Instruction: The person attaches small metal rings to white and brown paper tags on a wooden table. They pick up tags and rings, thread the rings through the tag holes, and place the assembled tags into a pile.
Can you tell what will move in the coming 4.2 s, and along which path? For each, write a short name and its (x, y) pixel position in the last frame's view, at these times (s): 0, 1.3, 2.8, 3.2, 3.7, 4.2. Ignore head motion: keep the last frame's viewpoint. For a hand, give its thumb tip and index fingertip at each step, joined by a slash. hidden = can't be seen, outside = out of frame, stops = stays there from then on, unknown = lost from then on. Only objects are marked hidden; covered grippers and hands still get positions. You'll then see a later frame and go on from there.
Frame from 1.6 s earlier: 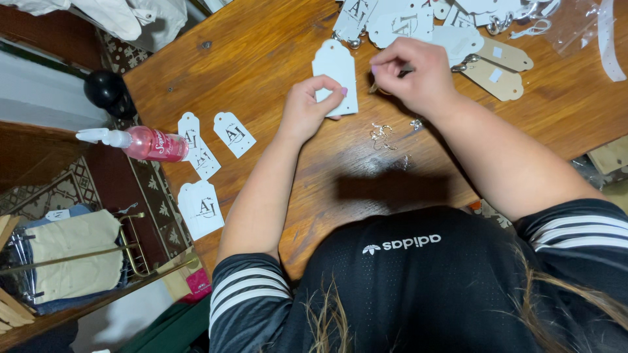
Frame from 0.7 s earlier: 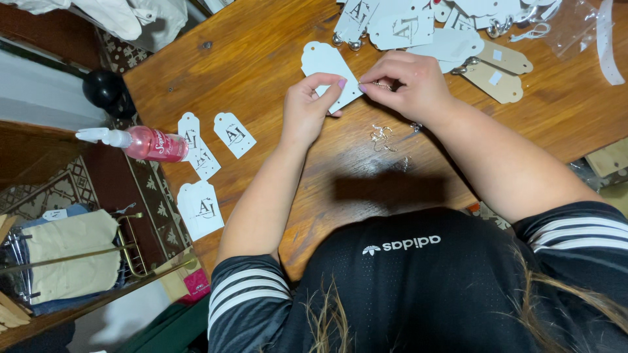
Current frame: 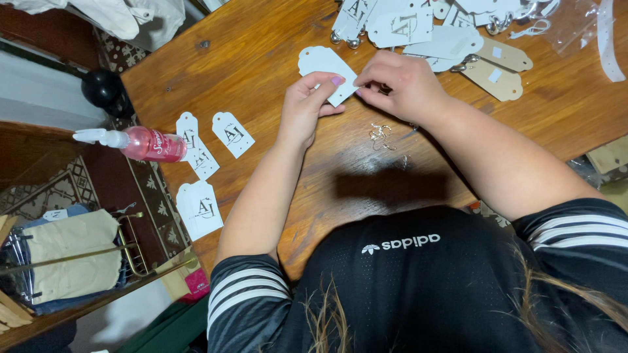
large plain white paper tag: (327, 73) (324, 78) (323, 66) (328, 62) (302, 43) (327, 45)
gold star-shaped earring: hidden (352, 82) hidden (354, 99) (335, 87) (350, 84)
gold star-shaped earring: (380, 134) (380, 134) (380, 134) (380, 134) (383, 132) (357, 95)
left hand: (338, 79)/(343, 80) (355, 93)/(353, 85) (348, 89)/(350, 87) (324, 75)/(332, 72) (301, 65)/(269, 32) (324, 75)/(329, 67)
right hand: (356, 90)/(357, 86) (358, 78)/(364, 81) (352, 88)/(353, 84) (354, 88)/(357, 89) (380, 149)/(375, 141) (358, 98)/(359, 89)

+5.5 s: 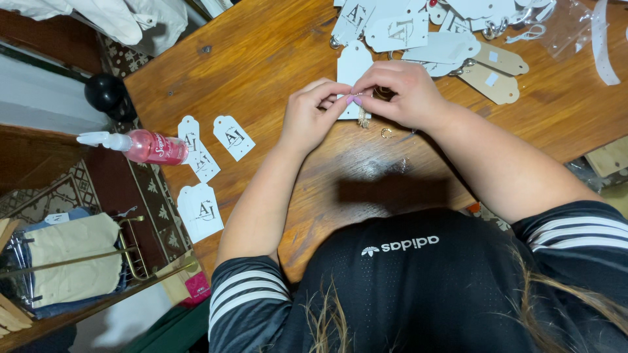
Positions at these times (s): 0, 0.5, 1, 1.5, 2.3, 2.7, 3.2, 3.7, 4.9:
large plain white paper tag: (354, 73) (357, 116) (357, 106) (358, 118) (355, 111) (352, 100) (350, 89) (334, 67) (335, 55)
gold star-shaped earring: (363, 121) (356, 148) (354, 143) (354, 149) (357, 147) (358, 144) (358, 139) (361, 108) hidden
gold star-shaped earring: (357, 96) (358, 116) (357, 108) (358, 116) (359, 112) (358, 107) (360, 95) hidden hidden
left hand: (351, 97)/(353, 93) (355, 122)/(355, 113) (355, 112)/(359, 102) (354, 121)/(356, 113) (351, 118)/(353, 111) (352, 113)/(353, 111) (351, 107)/(350, 104) (338, 86)/(338, 81) (341, 86)/(344, 82)
right hand: (352, 98)/(353, 96) (361, 121)/(358, 114) (360, 110)/(360, 104) (359, 119)/(361, 113) (360, 114)/(363, 107) (369, 108)/(363, 107) (368, 93)/(365, 93) (360, 89)/(360, 92) (356, 84)/(358, 84)

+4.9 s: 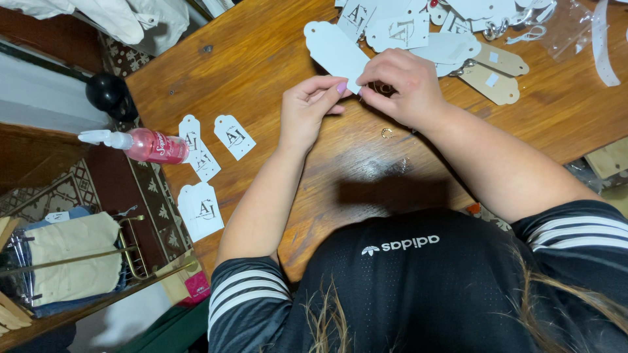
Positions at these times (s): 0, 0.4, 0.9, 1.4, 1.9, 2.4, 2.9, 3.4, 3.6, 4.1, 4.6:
large plain white paper tag: (337, 55) (327, 81) (327, 78) (325, 69) (328, 69) (328, 76) (326, 81) (329, 65) (332, 59) (344, 63) (350, 68)
left hand: (343, 87)/(346, 82) (354, 96)/(354, 89) (358, 98)/(355, 94) (349, 91)/(351, 94) (347, 89)/(354, 90) (350, 92)/(355, 90) (349, 91)/(355, 91) (346, 92)/(348, 95) (335, 89)/(351, 86) (343, 87)/(348, 87) (346, 91)/(344, 88)

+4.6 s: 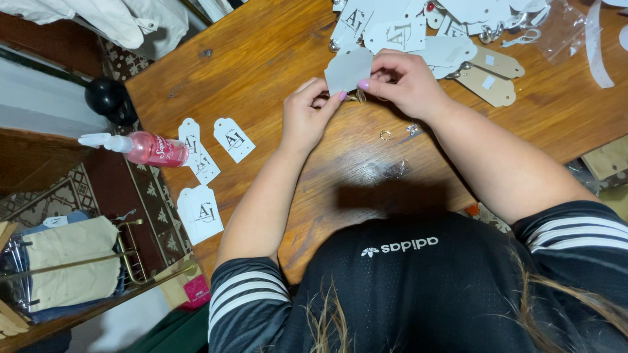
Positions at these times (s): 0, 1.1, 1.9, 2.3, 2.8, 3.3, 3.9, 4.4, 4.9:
large plain white paper tag: (348, 71) (418, 7) (407, 14) stops
gold star-shaped earring: (361, 96) hidden (411, 34) stops
gold star-shaped earring: (351, 97) (410, 15) (400, 32) stops
white logo tag with brown back: (234, 139) (234, 139) (234, 140) (235, 140) (298, 103) (317, 84) (327, 83) (330, 91) (329, 90)
earring with red charm: hidden (345, 86) (345, 86) (345, 86) (344, 90) (355, 93) (359, 84) (360, 89) (362, 85)
left hand: (344, 93)/(342, 91) (301, 68)/(303, 58) (220, 138)/(211, 122) (237, 144)/(215, 124) (302, 97)/(303, 57) (314, 87)/(308, 64) (326, 88)/(319, 64) (327, 94)/(325, 75) (322, 94)/(329, 80)
right hand: (360, 85)/(359, 78) (427, 13)/(437, 20) (384, 94)/(394, 91) (381, 93)/(388, 89) (350, 108)/(343, 101) (354, 97)/(353, 86) (359, 86)/(358, 80) (358, 90)/(363, 79) (360, 87)/(365, 75)

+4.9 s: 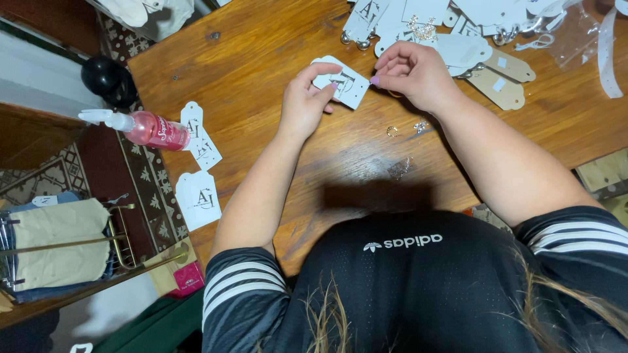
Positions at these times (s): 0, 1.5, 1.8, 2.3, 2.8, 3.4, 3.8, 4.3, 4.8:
white logo tag with brown back: (341, 81) (334, 76) (337, 78) (335, 77) (336, 78) (337, 79) (338, 78) (340, 78) (351, 50)
earring with red charm: (373, 79) (366, 99) (367, 91) (366, 92) (368, 89) (369, 90) (370, 90) (366, 97) (374, 83)
left hand: (333, 86)/(341, 72) (332, 77)/(340, 70) (337, 79)/(343, 73) (336, 77)/(341, 69) (338, 78)/(341, 70) (339, 79)/(342, 72) (339, 78)/(343, 71) (336, 77)/(340, 69) (350, 82)/(312, 36)
right hand: (371, 82)/(378, 69) (364, 93)/(365, 91) (365, 86)/(369, 84) (365, 87)/(367, 85) (366, 83)/(368, 82) (366, 85)/(367, 84) (366, 85)/(369, 82) (363, 92)/(361, 85) (373, 71)/(380, 73)

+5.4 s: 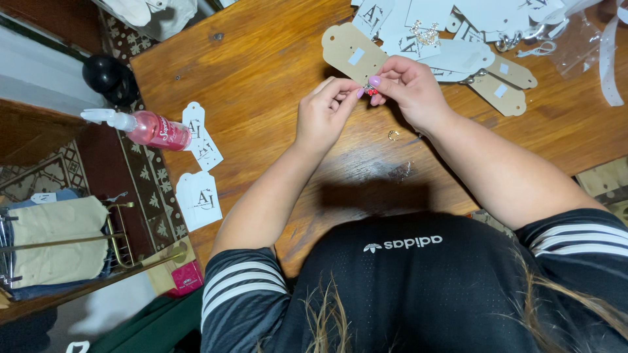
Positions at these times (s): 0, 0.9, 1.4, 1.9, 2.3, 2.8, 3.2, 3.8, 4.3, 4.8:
white logo tag with brown back: (354, 54) (355, 56) (358, 56) (349, 68) (344, 75) (340, 66) (339, 61) (349, 88) (344, 79) (352, 82)
earring with red charm: (370, 90) (368, 95) (366, 92) (368, 105) (369, 109) (365, 97) (351, 89) (357, 96) (361, 101) hidden
left hand: (359, 93)/(359, 93) (356, 90)/(357, 91) (355, 91)/(357, 88) (360, 101)/(357, 88) (365, 105)/(365, 97) (358, 89)/(361, 83) (346, 81)/(344, 78) (343, 81)/(353, 79) (345, 72)/(364, 81) (377, 92)/(367, 67)
right hand: (370, 80)/(372, 81) (369, 86)/(367, 86) (371, 86)/(368, 81) (368, 97)/(364, 95) (367, 101)/(363, 101) (377, 84)/(371, 81) (417, 111)/(436, 116) (433, 136)/(428, 130) (441, 118)/(448, 115) (427, 135)/(427, 129)

